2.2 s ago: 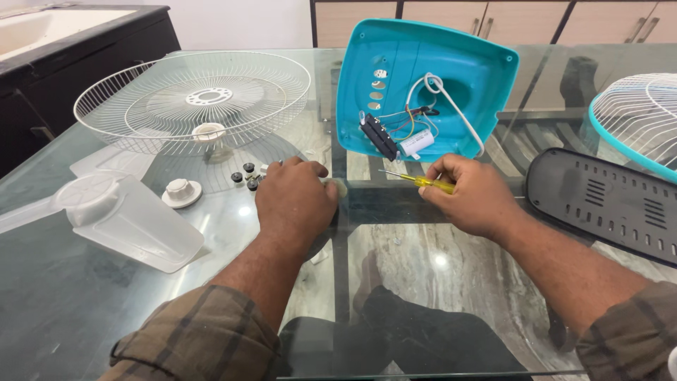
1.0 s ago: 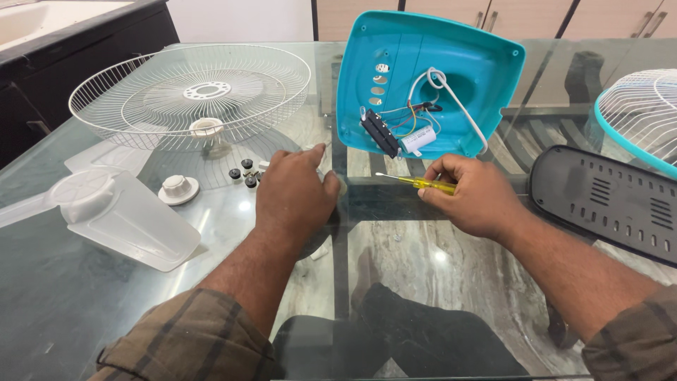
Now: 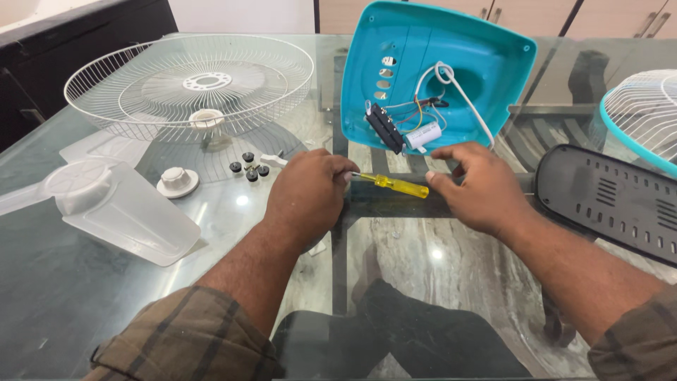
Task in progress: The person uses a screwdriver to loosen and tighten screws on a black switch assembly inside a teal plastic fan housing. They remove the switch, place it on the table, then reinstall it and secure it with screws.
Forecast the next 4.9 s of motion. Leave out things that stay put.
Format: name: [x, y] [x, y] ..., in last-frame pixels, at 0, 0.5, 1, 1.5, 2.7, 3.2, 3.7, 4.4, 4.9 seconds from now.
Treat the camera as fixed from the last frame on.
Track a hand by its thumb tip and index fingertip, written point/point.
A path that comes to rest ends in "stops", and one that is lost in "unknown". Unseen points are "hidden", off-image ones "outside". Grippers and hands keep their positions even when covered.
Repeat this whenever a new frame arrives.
yellow screwdriver: [388, 183] [393, 184] [396, 184] [399, 182] [396, 183] [392, 181] [315, 129] [337, 148] [344, 151]
white cylindrical capacitor: [424, 134] [424, 134] [433, 142] [434, 146] [428, 147] stops
left hand: [345, 174]/[353, 173] [348, 182]/[350, 182] [349, 184]/[350, 183] [349, 186]/[349, 188] [352, 187]/[348, 189] [351, 183]/[351, 185] [278, 144]/[279, 145] [332, 172]/[327, 166] [344, 184]/[331, 177]
right hand: [431, 179]/[436, 157] [412, 184]/[420, 154] [431, 170]/[437, 158] [445, 159]/[447, 156] [443, 166]/[441, 162] [442, 164]/[457, 145] [435, 166]/[456, 148] [435, 167]/[451, 153] [435, 168]/[448, 160]

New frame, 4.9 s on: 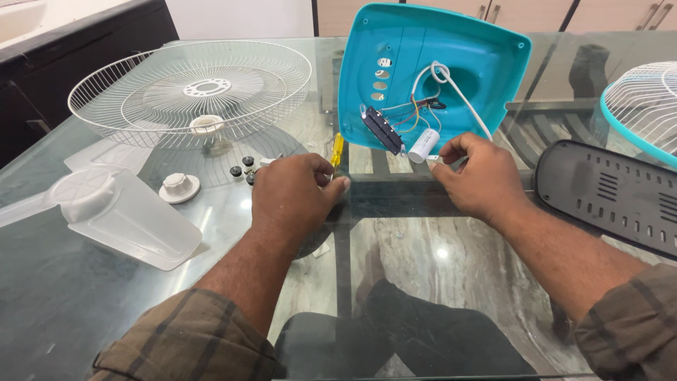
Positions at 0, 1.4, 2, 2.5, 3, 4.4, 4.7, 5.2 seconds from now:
white cylindrical capacitor: [423, 145] [422, 146] [420, 143] [418, 141] [418, 130] [417, 138] stops
left hand: [341, 186]/[329, 178] [307, 179]/[296, 170] [399, 198]/[393, 187] [425, 190]/[416, 171] [420, 190]/[423, 162] [348, 151]/[355, 131] [360, 166]/[355, 156] [364, 167]/[355, 157]
right hand: [432, 167]/[446, 159] [432, 167]/[445, 162] [431, 164]/[445, 154] [434, 172]/[437, 162] [430, 174]/[425, 139] [460, 143]/[479, 122] [462, 162]/[472, 156] [466, 156]/[484, 151]

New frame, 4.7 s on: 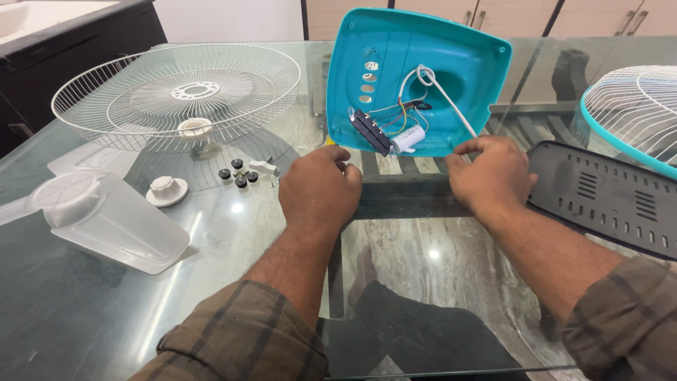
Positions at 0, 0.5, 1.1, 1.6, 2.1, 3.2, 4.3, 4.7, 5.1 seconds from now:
yellow screwdriver: [329, 142] [329, 142] [329, 142] [329, 142] [329, 142] [283, 177] [285, 212] [278, 216] [301, 212]
left hand: [349, 168]/[345, 158] [353, 168]/[345, 159] [306, 217]/[304, 204] [272, 213]/[263, 202] [276, 215]/[266, 209] [273, 216]/[265, 207] [275, 215]/[270, 210] [271, 217]/[272, 215] [271, 217]/[274, 215]
right hand: [449, 162]/[459, 157] [452, 157]/[470, 152] [406, 186]/[419, 178] [329, 215]/[329, 195] [290, 209]/[286, 168] [312, 196]/[299, 176] [284, 209]/[279, 184] [315, 201]/[306, 201] [351, 202]/[334, 195]

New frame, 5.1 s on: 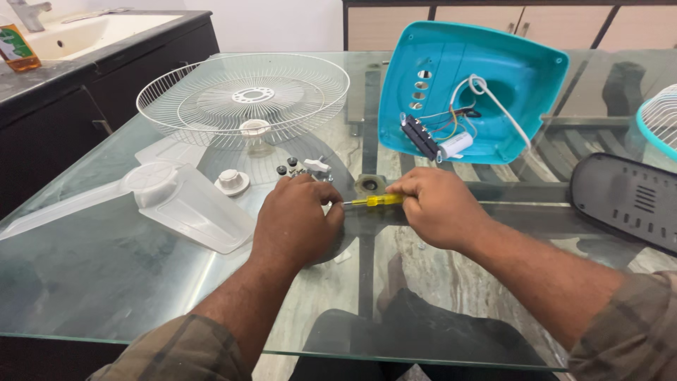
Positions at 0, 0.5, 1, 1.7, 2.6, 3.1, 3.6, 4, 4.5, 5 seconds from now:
yellow screwdriver: [373, 201] [386, 207] [389, 207] [387, 203] [368, 184] [363, 182] stops
left hand: [337, 207]/[338, 205] [339, 211]/[335, 209] [341, 210]/[336, 207] [348, 215]/[335, 210] [356, 211]/[352, 179] [422, 103]/[408, 108] [439, 155]/[430, 153] [436, 157]/[428, 148] [438, 160]/[428, 150] [440, 171]/[431, 148]
right hand: [410, 198]/[392, 192] [452, 207]/[434, 202] [473, 177]/[481, 178] [476, 179]/[481, 180] [475, 167]/[479, 169] [495, 156]/[495, 151] [487, 157]/[488, 160] [477, 167]/[484, 163] [456, 152]/[471, 156] [463, 134]/[470, 142]

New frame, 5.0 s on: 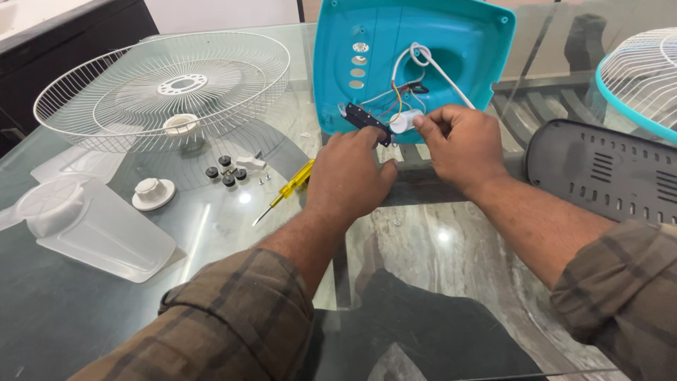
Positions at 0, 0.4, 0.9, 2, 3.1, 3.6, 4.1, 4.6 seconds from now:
black switch assembly: [367, 123] [369, 123] [366, 112] [347, 90] [353, 94] stops
left hand: [392, 166]/[381, 140] [389, 163]/[372, 131] [388, 154]/[369, 114] [381, 160]/[358, 115] [388, 148]/[380, 150] [261, 169]/[254, 172] [263, 190]/[260, 189] [280, 184]/[265, 170]
right hand: [415, 120]/[424, 128] [413, 125]/[423, 130] [413, 127]/[423, 132] [411, 140]/[422, 141] [398, 161]/[411, 127] [406, 153]/[416, 142] [406, 155]/[416, 148] [407, 156]/[417, 149]

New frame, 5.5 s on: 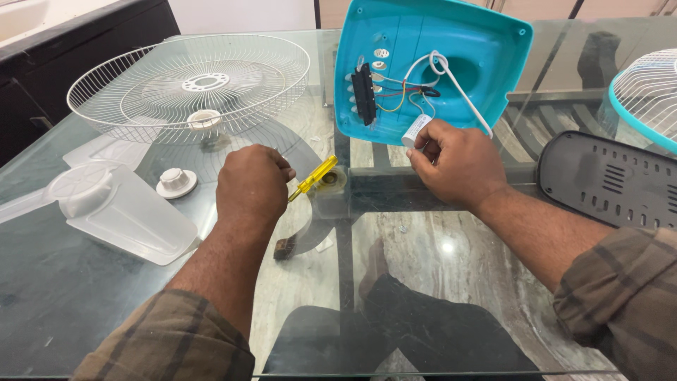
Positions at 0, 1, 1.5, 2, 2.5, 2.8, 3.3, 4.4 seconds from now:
yellow screwdriver: [313, 178] [339, 186] [390, 201] [403, 180] [413, 180] [419, 180] stops
left hand: [290, 172]/[286, 173] [325, 187]/[326, 182] [332, 187]/[331, 180] [327, 198]/[318, 179] [312, 199]/[303, 188] [309, 199]/[303, 193] [307, 201]/[302, 196] [309, 207]/[311, 199]
right hand: [412, 155]/[422, 150] [410, 157]/[420, 146] [399, 211]/[394, 197] [419, 186]/[417, 175] [338, 198]/[331, 176] [322, 195]/[319, 188] [322, 192]/[316, 186] [343, 201]/[335, 203]

